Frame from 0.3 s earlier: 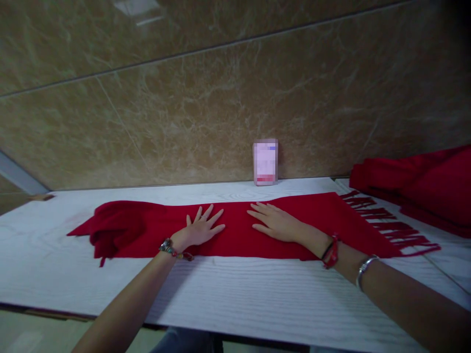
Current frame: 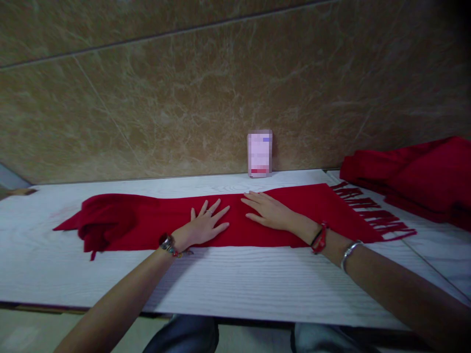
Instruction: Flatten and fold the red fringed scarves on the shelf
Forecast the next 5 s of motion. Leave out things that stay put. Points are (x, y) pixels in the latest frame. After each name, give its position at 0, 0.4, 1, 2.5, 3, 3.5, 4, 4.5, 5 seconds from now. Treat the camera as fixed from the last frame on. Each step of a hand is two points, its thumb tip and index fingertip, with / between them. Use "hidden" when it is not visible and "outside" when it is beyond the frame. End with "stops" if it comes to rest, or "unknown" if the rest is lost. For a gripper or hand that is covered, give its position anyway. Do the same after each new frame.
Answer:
left hand: (226, 223)/(228, 207) (219, 218)/(220, 209) (217, 220)/(214, 204) (222, 216)/(221, 201) (217, 207)/(217, 195) (219, 212)/(218, 199) unknown
right hand: (246, 217)/(240, 201) (245, 222)/(238, 207) (247, 214)/(245, 199) (285, 206)/(281, 194) (267, 203)/(265, 188) (300, 192)/(303, 180) (225, 235)/(226, 216) (208, 255)/(201, 240) (200, 248)/(194, 243)

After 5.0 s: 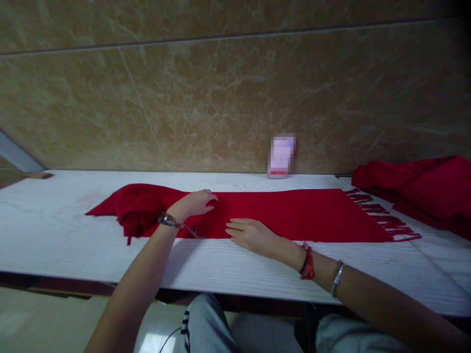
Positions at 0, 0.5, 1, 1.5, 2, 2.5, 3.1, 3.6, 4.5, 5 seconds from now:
left hand: (213, 206)/(218, 202) (203, 227)/(210, 227) (200, 232)/(206, 232) (198, 231)/(203, 230) (198, 230)/(207, 230) (212, 210)/(216, 200) (222, 212)/(228, 202) (223, 213)/(226, 201) (221, 210)/(221, 198) (220, 208)/(220, 196)
right hand: (232, 238)/(225, 233) (233, 238)/(224, 229) (235, 237)/(233, 240) (236, 240)/(222, 238) (233, 240)/(230, 241) (232, 242)/(220, 234) (232, 246)/(221, 241) (232, 247)/(219, 237) (234, 230)/(230, 212) (233, 214)/(234, 198)

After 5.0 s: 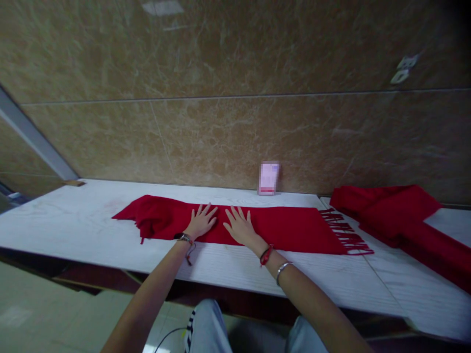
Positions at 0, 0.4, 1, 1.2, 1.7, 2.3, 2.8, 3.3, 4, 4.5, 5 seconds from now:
red fringed scarf: (224, 224) (224, 224) (224, 224) (224, 224) (224, 224) (224, 224) (224, 224) (224, 224) (223, 218) (224, 219) (224, 213)
right hand: (225, 225)/(227, 212) (290, 220)/(288, 210) (251, 219)/(249, 210) (284, 216)/(281, 207) (264, 225)/(262, 212) (298, 222)/(296, 212) (304, 213)/(303, 206) (227, 245)/(222, 232) (228, 237)/(225, 236) (227, 240)/(226, 242) (234, 229)/(231, 228)

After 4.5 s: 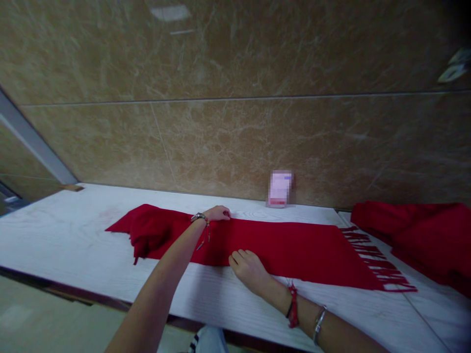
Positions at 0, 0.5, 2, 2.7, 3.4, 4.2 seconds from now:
red fringed scarf: (230, 239) (231, 233) (259, 231) (262, 232) (256, 233) (256, 235)
left hand: (228, 219)/(230, 220) (234, 207)/(236, 207) (336, 213)/(339, 211) (306, 266)/(308, 250) (279, 260)/(296, 253) (293, 262)/(301, 262)
right hand: (234, 263)/(232, 264) (243, 252)/(239, 250) (386, 273)/(368, 256) (381, 276)/(361, 263) (385, 280)/(360, 265) (359, 270)/(345, 264)

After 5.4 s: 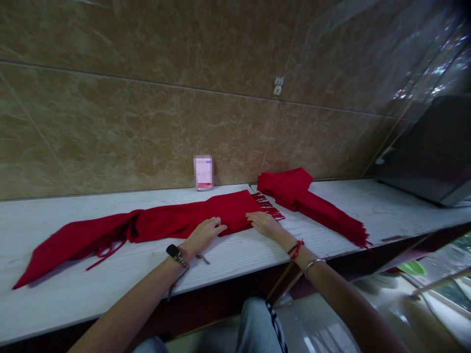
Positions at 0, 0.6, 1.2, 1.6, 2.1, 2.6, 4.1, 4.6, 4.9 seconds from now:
left hand: (218, 230)/(226, 229) (210, 234)/(232, 228) (222, 221)/(229, 220) (218, 224)/(232, 220) (211, 232)/(233, 223) (228, 242)/(233, 228) (231, 247)/(234, 227) (228, 234)/(227, 220) (225, 232)/(227, 220)
right hand: (251, 221)/(245, 220) (256, 225)/(245, 222) (251, 218)/(246, 219) (251, 222)/(245, 220) (255, 221)/(247, 221) (234, 198)/(229, 197) (217, 199)/(215, 200) (230, 208)/(224, 201) (230, 205)/(225, 197)

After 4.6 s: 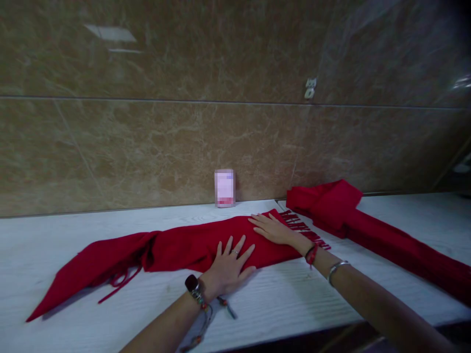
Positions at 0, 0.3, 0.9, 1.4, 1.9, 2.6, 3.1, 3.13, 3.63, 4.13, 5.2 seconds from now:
left hand: (257, 268)/(255, 247) (253, 263)/(254, 246) (251, 261)/(254, 244) (247, 254)/(246, 235) (246, 256)/(242, 238) stops
right hand: (256, 229)/(249, 220) (256, 225)/(250, 215) (266, 228)/(260, 216) (260, 225)/(256, 213) (268, 221)/(265, 212) (267, 218)/(264, 209) (275, 224)/(272, 216) (277, 223)/(273, 214) (268, 226)/(263, 217) (267, 242)/(260, 228) (206, 256)/(197, 242)

